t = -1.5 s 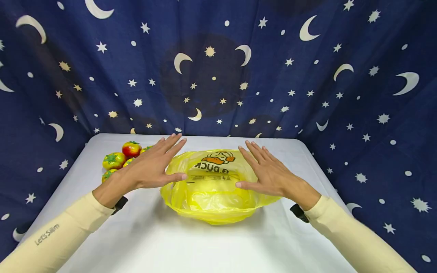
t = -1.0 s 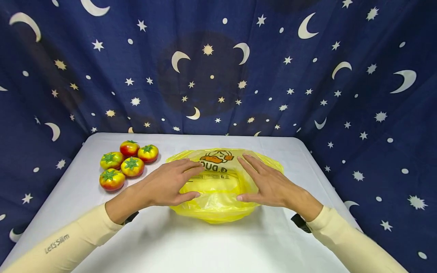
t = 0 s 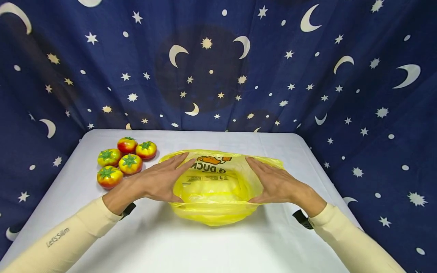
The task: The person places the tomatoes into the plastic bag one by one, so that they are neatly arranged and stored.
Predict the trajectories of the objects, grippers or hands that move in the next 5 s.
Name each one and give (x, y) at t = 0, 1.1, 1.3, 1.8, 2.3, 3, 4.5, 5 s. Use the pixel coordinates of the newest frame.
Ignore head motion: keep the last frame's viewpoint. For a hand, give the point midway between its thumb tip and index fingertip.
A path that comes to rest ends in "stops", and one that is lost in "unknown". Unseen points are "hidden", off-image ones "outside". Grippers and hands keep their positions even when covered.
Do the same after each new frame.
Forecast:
left hand: (197, 182) (196, 182) (199, 179) (197, 167) (165, 149) (134, 163) (114, 166) (112, 168)

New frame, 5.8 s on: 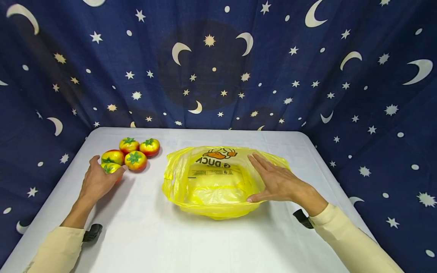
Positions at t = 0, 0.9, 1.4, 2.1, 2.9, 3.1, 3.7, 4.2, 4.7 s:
red and yellow tomato: (112, 173) (131, 157) (151, 144) (197, 160) (214, 167) (212, 170) (207, 183) (204, 192) hidden
left hand: (115, 162) (140, 149) (166, 138) (214, 159) (229, 168) (227, 171) (221, 184) (218, 193) (219, 195)

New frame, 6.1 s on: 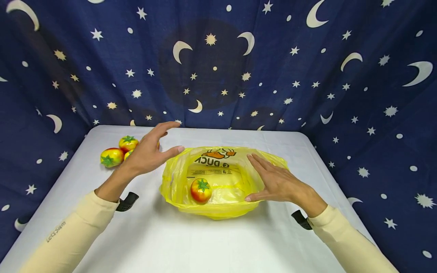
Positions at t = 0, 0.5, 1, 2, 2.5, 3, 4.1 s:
red and yellow tomato: (112, 158) (112, 158) (112, 158) (113, 157) (113, 157) (112, 157) (137, 141)
left hand: (188, 136) (140, 128) (119, 134) (123, 144) (122, 147) (121, 148) (148, 129)

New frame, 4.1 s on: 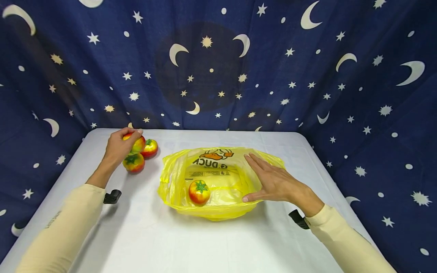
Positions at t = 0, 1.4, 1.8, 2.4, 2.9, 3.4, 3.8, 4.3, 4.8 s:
red and yellow tomato: (134, 143) (215, 168) (226, 181) (225, 184) (223, 189) stops
left hand: (145, 131) (233, 170) (242, 185) (240, 190) (239, 195) (239, 198) (240, 198) (246, 181) (234, 150)

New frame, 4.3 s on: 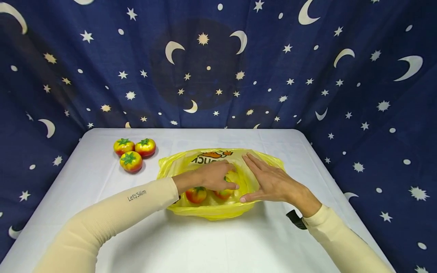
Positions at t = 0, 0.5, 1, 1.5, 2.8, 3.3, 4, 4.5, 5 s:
red and yellow tomato: (124, 147) (124, 147) (124, 147) (124, 147) (124, 147) (124, 147) (120, 147) (120, 141) (131, 131)
left hand: (244, 179) (232, 149) (168, 112) (133, 126) (124, 138) (128, 142) (122, 142) (123, 136) (135, 124)

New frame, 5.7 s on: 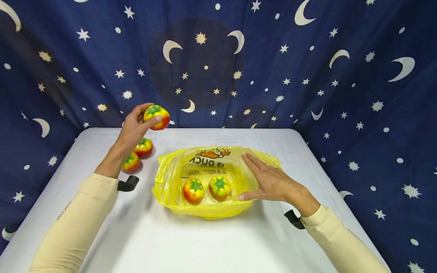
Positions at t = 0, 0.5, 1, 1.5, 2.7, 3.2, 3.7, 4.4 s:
red and yellow tomato: (156, 118) (192, 124) (225, 152) (231, 165) (240, 182) (237, 189) (234, 192) (233, 191)
left hand: (162, 111) (201, 119) (235, 149) (243, 164) (252, 180) (249, 188) stops

